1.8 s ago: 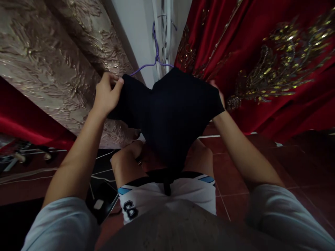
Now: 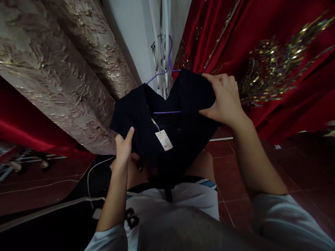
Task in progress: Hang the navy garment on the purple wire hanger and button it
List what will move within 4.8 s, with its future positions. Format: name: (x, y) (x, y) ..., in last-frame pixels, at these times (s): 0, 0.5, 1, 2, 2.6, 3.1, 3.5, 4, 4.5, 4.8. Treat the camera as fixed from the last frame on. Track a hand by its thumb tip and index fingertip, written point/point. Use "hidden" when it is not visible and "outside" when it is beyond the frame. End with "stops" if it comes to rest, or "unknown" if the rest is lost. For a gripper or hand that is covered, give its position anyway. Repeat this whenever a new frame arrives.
navy garment: (170, 125) (167, 124) (172, 117) (169, 113) (173, 118) (171, 117) (171, 116) (173, 114) (178, 113) (176, 113)
left hand: (132, 127)/(130, 125) (133, 138)/(130, 134) (173, 141)/(166, 145) (168, 144)/(167, 145) (171, 149)/(172, 146) (170, 146)/(164, 141) (169, 146)/(170, 144) (173, 133)/(174, 133) (172, 115)/(171, 116) (172, 88)/(167, 91)
right hand: (196, 109)/(202, 74) (169, 134)/(173, 130) (171, 145)/(170, 146) (169, 126)/(173, 132) (172, 146)/(174, 147) (173, 148)/(172, 144) (171, 148)/(170, 146) (176, 143)/(176, 143) (177, 144)/(177, 143) (179, 139)/(179, 138)

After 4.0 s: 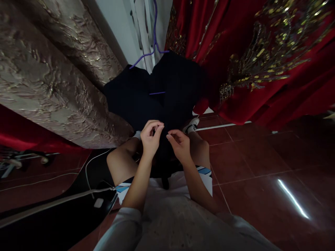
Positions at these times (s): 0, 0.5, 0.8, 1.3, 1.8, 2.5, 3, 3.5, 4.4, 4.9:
navy garment: (162, 103) (167, 102) (165, 102) (164, 105) (166, 105) (157, 109) (155, 112) (157, 111) (167, 106) (145, 116)
left hand: (163, 125)/(164, 125) (159, 105)/(159, 106) (159, 72)/(154, 75) (151, 95)/(156, 94) (157, 82)/(157, 84) (153, 77)/(150, 79) (146, 84)/(148, 86) (147, 91)/(149, 92) (143, 97)/(142, 96) (117, 90)/(120, 91)
right hand: (168, 135)/(167, 134) (169, 135)/(169, 135) (171, 131)/(171, 130) (167, 140)/(166, 140) (172, 136)/(170, 136) (161, 106)/(160, 99) (147, 77)/(155, 82) (146, 76)/(153, 81) (225, 70)/(222, 78) (170, 113)/(170, 116)

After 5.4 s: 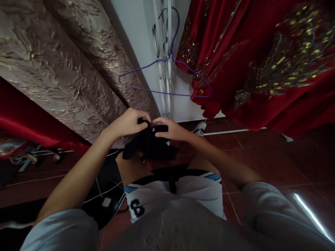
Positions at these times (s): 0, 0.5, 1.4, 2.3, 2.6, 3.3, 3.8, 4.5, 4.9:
navy garment: (153, 144) (177, 141) (167, 123) (178, 112) (180, 111) (149, 151) (169, 109) (175, 112) (176, 110)
purple wire hanger: (170, 66) (170, 66) (179, 58) (173, 57) (174, 50) (135, 114) (141, 47) (164, 57) (164, 57)
left hand: (145, 122)/(149, 123) (163, 141)/(162, 144) (150, 82)/(148, 80) (145, 70)/(146, 73) (148, 75)/(144, 69) (139, 118)/(149, 107) (129, 59)/(99, 17) (173, 134)/(169, 135) (176, 137)/(169, 137)
right hand: (156, 134)/(155, 126) (174, 115)/(172, 117) (187, 101)/(184, 98) unknown

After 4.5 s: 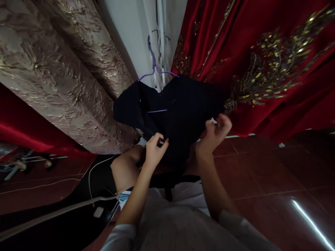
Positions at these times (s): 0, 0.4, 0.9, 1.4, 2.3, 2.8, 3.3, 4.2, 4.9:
navy garment: (170, 119) (171, 116) (173, 115) (170, 114) (164, 122) (169, 117) (154, 138) (168, 135) (161, 132)
left hand: (168, 139)/(164, 140) (170, 142)/(163, 142) (164, 128)/(166, 129) (159, 89)/(158, 90) (155, 95)/(155, 96) (157, 115)/(159, 109) (117, 105)/(122, 103) (148, 146)/(145, 146) (136, 100)/(137, 90)
right hand: (207, 122)/(218, 115) (170, 146)/(171, 140) (173, 145)/(173, 146) (172, 128)/(171, 117) (157, 93)/(160, 98) (225, 69)/(221, 74) (178, 116)/(178, 120) (167, 102)/(173, 110) (185, 104)/(184, 100)

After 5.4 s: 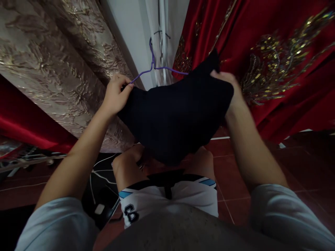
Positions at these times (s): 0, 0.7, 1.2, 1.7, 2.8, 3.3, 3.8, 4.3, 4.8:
navy garment: (173, 117) (175, 107) (167, 157) (157, 122) (169, 115) (168, 114) (165, 113) (166, 112) (172, 118)
purple wire hanger: (154, 68) (154, 64) (156, 115) (178, 74) (167, 77) stops
left hand: (135, 83)/(135, 86) (141, 80)/(137, 83) (177, 105)/(175, 111) (134, 101)/(140, 99) (148, 139)/(145, 136) (163, 150)/(163, 143) (166, 148)/(166, 148) (171, 146)/(171, 147) (171, 94)/(170, 94)

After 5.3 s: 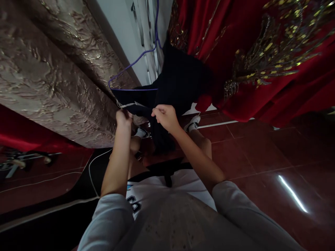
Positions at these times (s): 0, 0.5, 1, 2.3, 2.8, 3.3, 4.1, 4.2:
navy garment: (173, 94) (168, 136) (155, 136) (173, 109) (167, 105) (172, 86) (155, 115) (154, 100)
purple wire hanger: (156, 49) (156, 49) (156, 49) (154, 47) (151, 46) outside (115, 61) (108, 13)
left hand: (127, 104)/(129, 101) (168, 103)/(166, 104) (152, 107)/(152, 106) (135, 74)/(129, 74) (120, 68)/(121, 62) (117, 57)/(119, 49) unknown
right hand: (153, 110)/(153, 117) (159, 122)/(160, 121) (155, 116)/(157, 123) (222, 67)/(219, 69) unknown

